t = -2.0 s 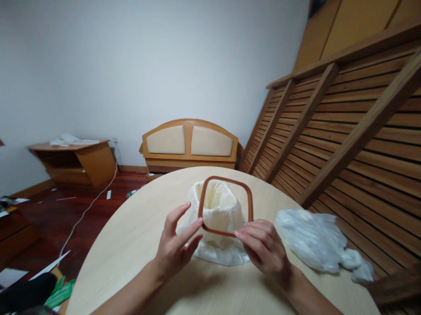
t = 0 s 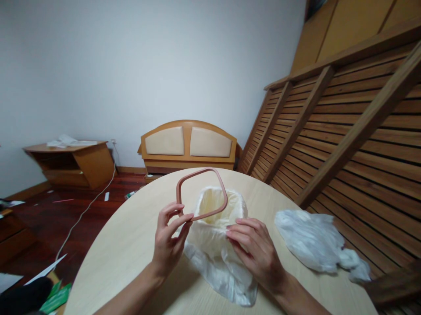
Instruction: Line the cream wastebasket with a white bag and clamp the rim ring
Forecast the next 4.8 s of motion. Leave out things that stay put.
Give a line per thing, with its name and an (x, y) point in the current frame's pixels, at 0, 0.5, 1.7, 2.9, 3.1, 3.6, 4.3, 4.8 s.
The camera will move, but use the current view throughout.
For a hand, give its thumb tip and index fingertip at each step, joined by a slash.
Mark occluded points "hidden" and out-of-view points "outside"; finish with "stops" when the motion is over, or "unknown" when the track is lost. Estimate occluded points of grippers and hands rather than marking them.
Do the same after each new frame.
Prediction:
brown rim ring: (202, 194) (205, 196) (221, 212) (223, 240) (223, 244) (177, 189) (185, 189) (210, 213)
cream wastebasket: (217, 221) (219, 222) (221, 224) (221, 224) (221, 224) (221, 226) (214, 237) (213, 237)
white liner bag: (218, 251) (220, 251) (223, 253) (223, 253) (223, 253) (221, 252) (215, 268) (216, 267)
left hand: (186, 220)/(193, 216) (188, 224)/(196, 220) (196, 231)/(205, 233) (193, 234)/(200, 230) (192, 237)/(199, 231) (174, 212)/(177, 205) (169, 206)/(169, 195) (180, 224)/(190, 216)
right hand: (233, 238)/(226, 235) (238, 232)/(231, 228) (248, 239)/(250, 228) (256, 242)/(248, 240) (257, 241)/(250, 239) (243, 231)/(236, 223) (241, 243)/(232, 237) (246, 247)/(241, 229)

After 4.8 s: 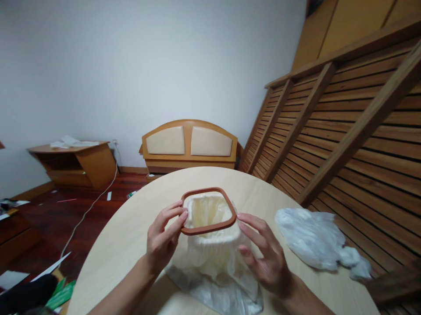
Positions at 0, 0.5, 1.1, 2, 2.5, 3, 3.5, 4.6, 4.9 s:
brown rim ring: (208, 211) (216, 217) (216, 215) (214, 215) (214, 217) (214, 218) (214, 217) (219, 218) (220, 217)
cream wastebasket: (211, 234) (215, 236) (216, 235) (215, 236) (215, 237) (215, 238) (214, 238) (219, 238) (220, 237)
left hand: (179, 222)/(188, 213) (186, 229)/(200, 221) (187, 222)/(196, 210) (189, 229)/(195, 211) (190, 232)/(198, 213) (191, 234)/(198, 216) (191, 233)/(199, 220) (200, 242)/(210, 230) (200, 239)/(210, 230)
right hand: (244, 244)/(239, 226) (246, 230)/(238, 223) (246, 227)/(238, 221) (241, 228)/(235, 224) (243, 231)/(234, 226) (243, 236)/(231, 229) (240, 242)/(227, 230) (235, 245)/(226, 236) (235, 244)/(225, 236)

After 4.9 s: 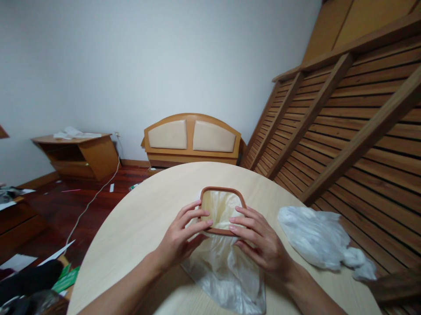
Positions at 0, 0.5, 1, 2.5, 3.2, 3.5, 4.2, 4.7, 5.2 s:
brown rim ring: (224, 211) (223, 214) (222, 215) (225, 227) (223, 226) (223, 227) (226, 229) stops
cream wastebasket: (223, 231) (222, 233) (222, 234) (223, 241) (222, 242) (223, 242) (226, 243) stops
white liner bag: (224, 261) (224, 263) (223, 264) (222, 272) (221, 272) (221, 274) (225, 275) stops
left hand: (202, 232)/(213, 223) (202, 238)/(213, 230) (201, 238)/(211, 230) (189, 225)/(204, 217) (198, 246)/(203, 218) (197, 248)/(205, 216) (206, 264)/(206, 218) (202, 242)/(207, 217) (204, 244)/(209, 214)
right hand: (238, 239)/(229, 230) (240, 242)/(230, 233) (248, 242)/(234, 232) (259, 246)/(235, 211) (254, 256)/(237, 202) (255, 257)/(238, 201) (254, 259)/(238, 199) (258, 251)/(238, 199) unknown

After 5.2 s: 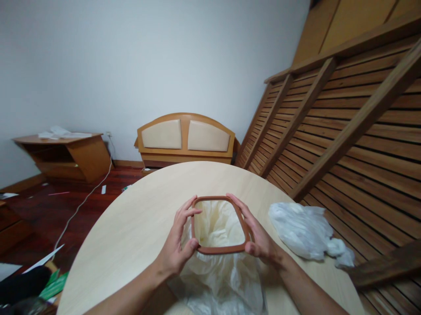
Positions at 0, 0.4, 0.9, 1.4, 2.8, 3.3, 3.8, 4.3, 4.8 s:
brown rim ring: (219, 225) (220, 225) (221, 223) (221, 221) (233, 177) (254, 156) (265, 165) stops
cream wastebasket: (218, 240) (219, 240) (220, 238) (220, 237) (228, 199) (248, 172) (258, 180) (257, 181) (261, 181)
white liner bag: (218, 270) (219, 270) (220, 267) (220, 266) (227, 212) (246, 180) (255, 187) (254, 187) (260, 187)
left hand: (196, 241)/(202, 213) (198, 248)/(201, 214) (200, 244)/(204, 212) (204, 246)/(205, 212) (200, 226)/(193, 200) (200, 231)/(202, 219) (200, 230)/(203, 222) (200, 231)/(203, 221) (209, 237)/(211, 218)

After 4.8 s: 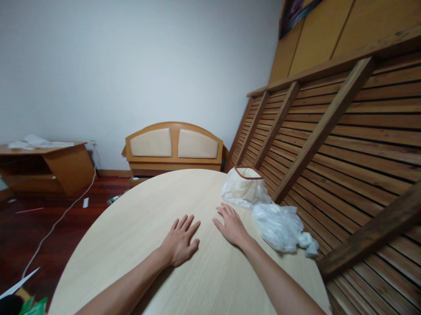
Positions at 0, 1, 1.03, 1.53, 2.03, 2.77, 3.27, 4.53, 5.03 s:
brown rim ring: (249, 173) (249, 173) (249, 173) (249, 173) (247, 173) (210, 198) hidden (229, 210) (222, 242)
cream wastebasket: (245, 186) (245, 186) (245, 186) (245, 186) (241, 185) (201, 200) (210, 213) (206, 204) (190, 195)
white liner bag: (243, 192) (243, 192) (243, 192) (243, 192) (236, 191) (195, 198) (207, 207) (203, 203) (198, 200)
right hand: (215, 219)/(217, 208) (211, 227)/(212, 213) (211, 227)/(212, 213) (211, 227)/(216, 209) (243, 182)/(243, 174) (211, 218)/(210, 216) unknown

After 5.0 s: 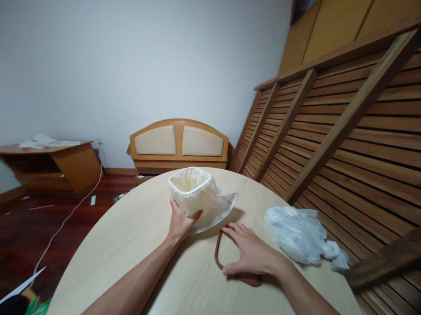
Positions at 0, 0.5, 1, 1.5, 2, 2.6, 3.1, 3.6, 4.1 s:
cream wastebasket: (195, 197) (220, 215) (226, 226) (209, 206) (222, 212) (214, 213) (207, 209) (203, 212) (203, 212)
white liner bag: (205, 202) (223, 216) (230, 218) (216, 212) (231, 212) (216, 211) (209, 199) (203, 203) (202, 202)
left hand: (201, 209)/(177, 191) (213, 234)/(197, 198) (213, 236)/(203, 204) (208, 222)/(195, 196) (208, 226)/(200, 200) (205, 226)/(201, 199) (209, 225)/(192, 197) (188, 208)/(179, 192) (174, 199)/(168, 182)
right hand: (225, 272)/(220, 230) (248, 202)/(239, 196) (250, 212)/(246, 213) (222, 253)/(212, 252) unknown

